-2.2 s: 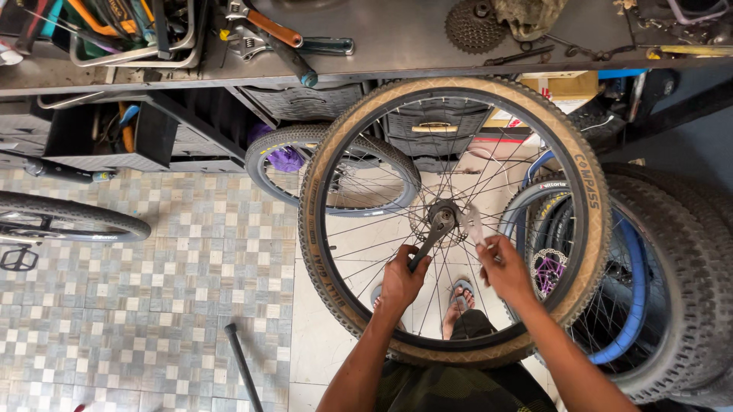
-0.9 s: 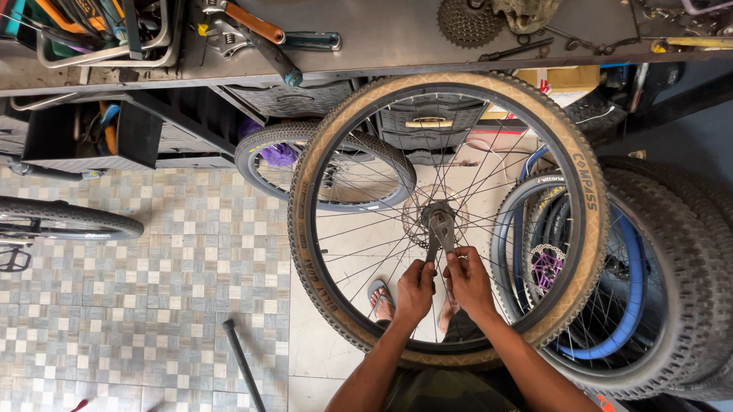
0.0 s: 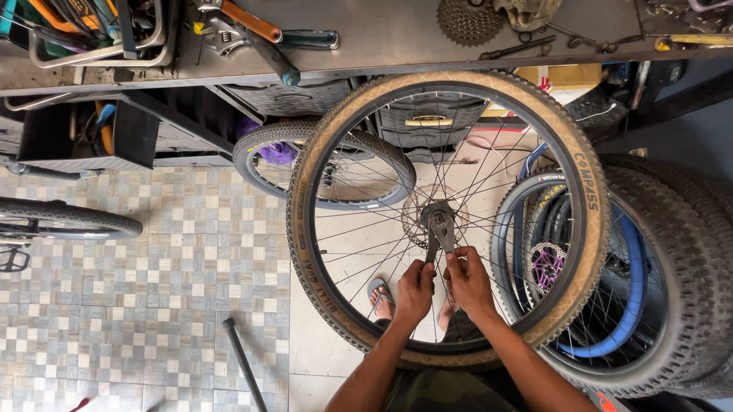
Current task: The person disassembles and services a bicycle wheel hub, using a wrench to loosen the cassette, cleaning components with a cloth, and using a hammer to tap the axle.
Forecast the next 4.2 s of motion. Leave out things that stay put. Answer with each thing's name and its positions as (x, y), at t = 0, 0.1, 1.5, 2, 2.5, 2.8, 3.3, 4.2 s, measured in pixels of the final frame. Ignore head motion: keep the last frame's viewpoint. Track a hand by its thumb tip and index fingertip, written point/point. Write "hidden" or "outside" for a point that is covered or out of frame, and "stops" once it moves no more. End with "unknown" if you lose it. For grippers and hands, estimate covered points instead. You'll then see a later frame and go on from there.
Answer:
flat steel cone wrench: (448, 241) (448, 241) (456, 239) (456, 248) (459, 248) (459, 248) (458, 245) (504, 262)
left hand: (430, 264)/(431, 277) (430, 264)/(431, 277) (429, 260)/(431, 286) (433, 270)/(435, 292) (436, 265)/(434, 296) (436, 266)/(434, 295) (434, 264)/(434, 290) (419, 262)/(408, 263)
right hand: (447, 255)/(450, 259) (449, 254)/(451, 257) (459, 248)/(464, 265) (458, 258)/(456, 267) (461, 260)/(461, 272) (462, 261)/(462, 272) (461, 256)/(463, 260) (502, 273)/(514, 272)

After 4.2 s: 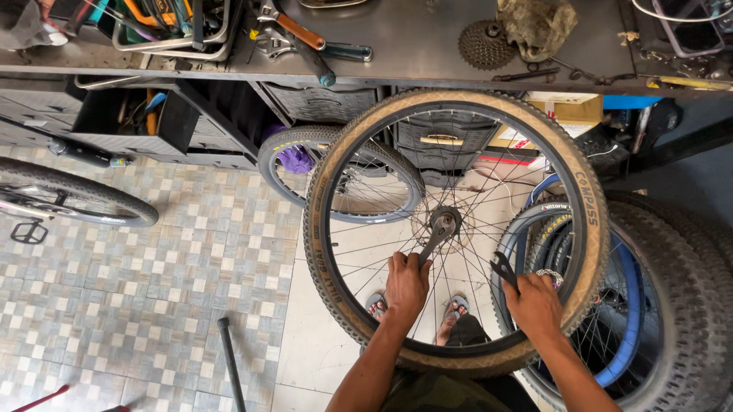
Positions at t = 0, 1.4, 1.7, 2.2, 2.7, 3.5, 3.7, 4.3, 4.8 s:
bicycle wheel with tan-wall tire: (454, 230) (405, 341) (408, 338) (410, 333) stops
flat steel cone wrench: (431, 244) (385, 330) (387, 327) stops
flat steel cone wrench: (507, 274) (427, 321) (422, 299) (414, 311) (411, 312) (419, 311) (421, 312) (420, 308) (416, 308)
left hand: (428, 262)/(417, 263) (388, 335)/(382, 342) (390, 336)/(385, 342) (393, 330)/(387, 334) stops
right hand: (505, 283)/(516, 284) (423, 325)/(441, 335) (422, 307)/(436, 302) (421, 313)/(415, 307) (417, 316)/(414, 310) (420, 313)/(418, 308) (422, 314)/(421, 310) (419, 310)/(417, 304) (419, 309)/(421, 306)

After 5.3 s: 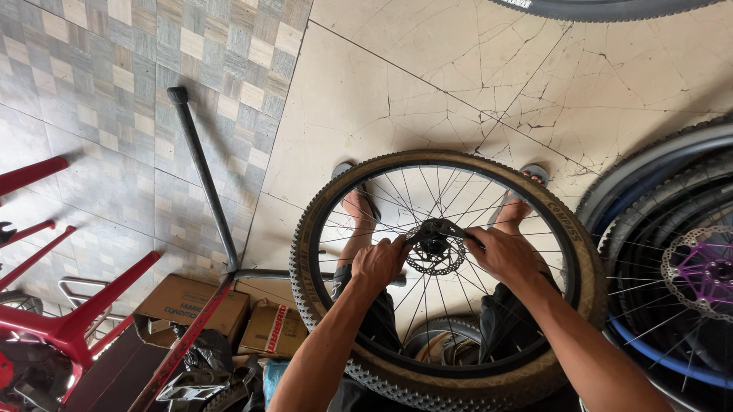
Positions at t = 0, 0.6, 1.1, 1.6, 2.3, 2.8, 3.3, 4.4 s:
flat steel cone wrench: (412, 237) (412, 236) (412, 237) (413, 236) (413, 237) (408, 237) (407, 239) (397, 251)
flat steel cone wrench: (460, 232) (460, 233) (461, 233) (461, 233) (464, 231) (460, 228) (458, 226) (437, 221)
left hand: (409, 247)/(401, 244) (410, 246)/(402, 243) (409, 245)/(402, 242) (410, 245)/(403, 243) (412, 249)/(395, 247) (412, 246)/(389, 254) (411, 246)/(388, 255) (394, 258)/(374, 263)
right hand: (465, 240)/(470, 231) (463, 240)/(466, 231) (463, 240)/(466, 232) (464, 240)/(467, 233) (468, 241)/(486, 236) (466, 227)/(489, 247) (469, 226)/(490, 238) (427, 200)/(455, 206)

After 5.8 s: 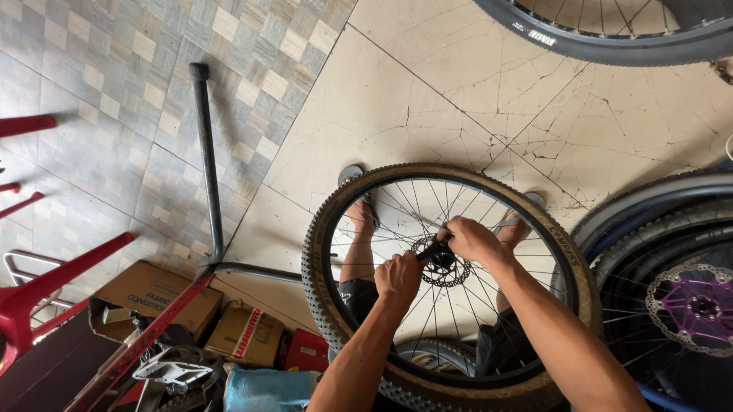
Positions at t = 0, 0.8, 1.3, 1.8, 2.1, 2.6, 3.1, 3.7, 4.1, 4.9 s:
bicycle wheel with tan-wall tire: (448, 278) (447, 277) (448, 276) (448, 276) (450, 275) (450, 275) (452, 276) (454, 278) (425, 280) (388, 296)
flat steel cone wrench: (425, 253) (424, 252) (424, 251) (425, 250) (426, 249) (425, 250) (428, 251) (432, 253) (418, 263) (380, 284)
flat steel cone wrench: (433, 224) (438, 214) (435, 221) (436, 220) (433, 217) (437, 219) (440, 221) (489, 206) (572, 208) hidden
left hand: (425, 261)/(408, 268) (426, 259)/(408, 268) (426, 258)/(409, 268) (426, 259)/(409, 268) (428, 257)/(410, 266) (427, 259)/(410, 270) (430, 259)/(412, 268) (432, 264)/(414, 264) (424, 277)/(405, 268) (383, 273)/(366, 256)
right hand: (449, 238)/(441, 235) (444, 237)/(458, 232) (450, 234)/(442, 230) (451, 238)/(444, 234) (446, 236)/(450, 230) (448, 235)/(446, 229) (451, 237)/(450, 230) (485, 216)/(485, 209) (559, 228)/(558, 223) outside

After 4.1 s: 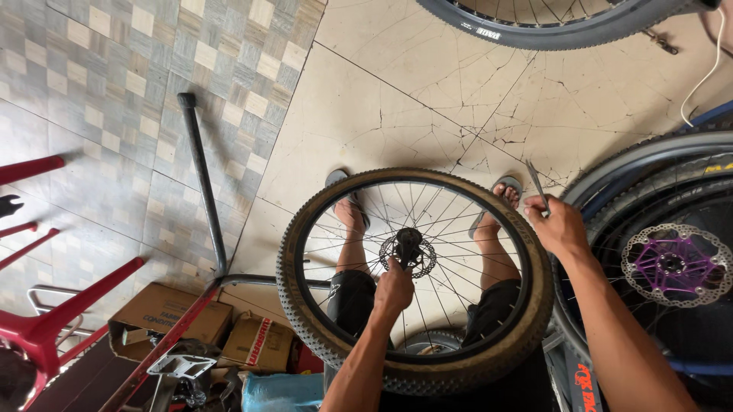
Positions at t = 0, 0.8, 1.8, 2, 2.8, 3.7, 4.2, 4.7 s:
bicycle wheel with tan-wall tire: (412, 271) (381, 291) (406, 227) (408, 238) (435, 227) stops
flat steel cone wrench: (404, 256) (373, 280) (403, 236) (408, 243) hidden hidden hidden hidden
flat steel cone wrench: (538, 189) hidden (498, 269) (460, 265) (464, 244) (468, 252) (463, 246) (458, 249)
left hand: (410, 269)/(393, 262) (374, 269)/(358, 256) (409, 258)/(404, 258) (411, 263)/(407, 265) (413, 244)/(429, 252) (417, 246)/(430, 253) stops
right hand: (529, 209)/(528, 204) outside (487, 294)/(484, 284) (449, 286)/(457, 274) (464, 266)/(465, 264) (466, 273)/(467, 254) (463, 267)/(464, 248) (458, 266)/(461, 246)

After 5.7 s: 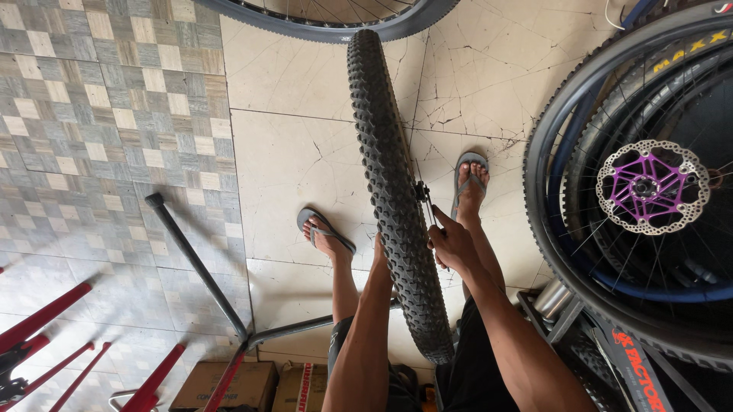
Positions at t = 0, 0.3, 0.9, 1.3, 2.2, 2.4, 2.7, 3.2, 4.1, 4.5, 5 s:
bicycle wheel with tan-wall tire: (397, 200) (396, 202) (386, 193) (383, 217) (379, 227) (378, 233) (302, 306) outside hidden outside hidden
flat steel cone wrench: hidden hidden hidden hidden hidden hidden (253, 318) outside hidden hidden hidden
flat steel cone wrench: (431, 211) (430, 212) (434, 204) (427, 180) (484, 228) (594, 228) outside hidden hidden hidden hidden
left hand: (397, 226)/(409, 229) (395, 222)/(407, 225) (384, 226)/(397, 231) (381, 228)/(393, 233) (367, 236)/(375, 246) (358, 276)/(351, 281) (286, 349)/(256, 328) outside unknown
right hand: (432, 228)/(433, 206) (431, 231)/(432, 209) (439, 220)/(442, 210) (435, 151)/(441, 155) (487, 254)/(487, 248) (583, 246)/(572, 243) outside unknown

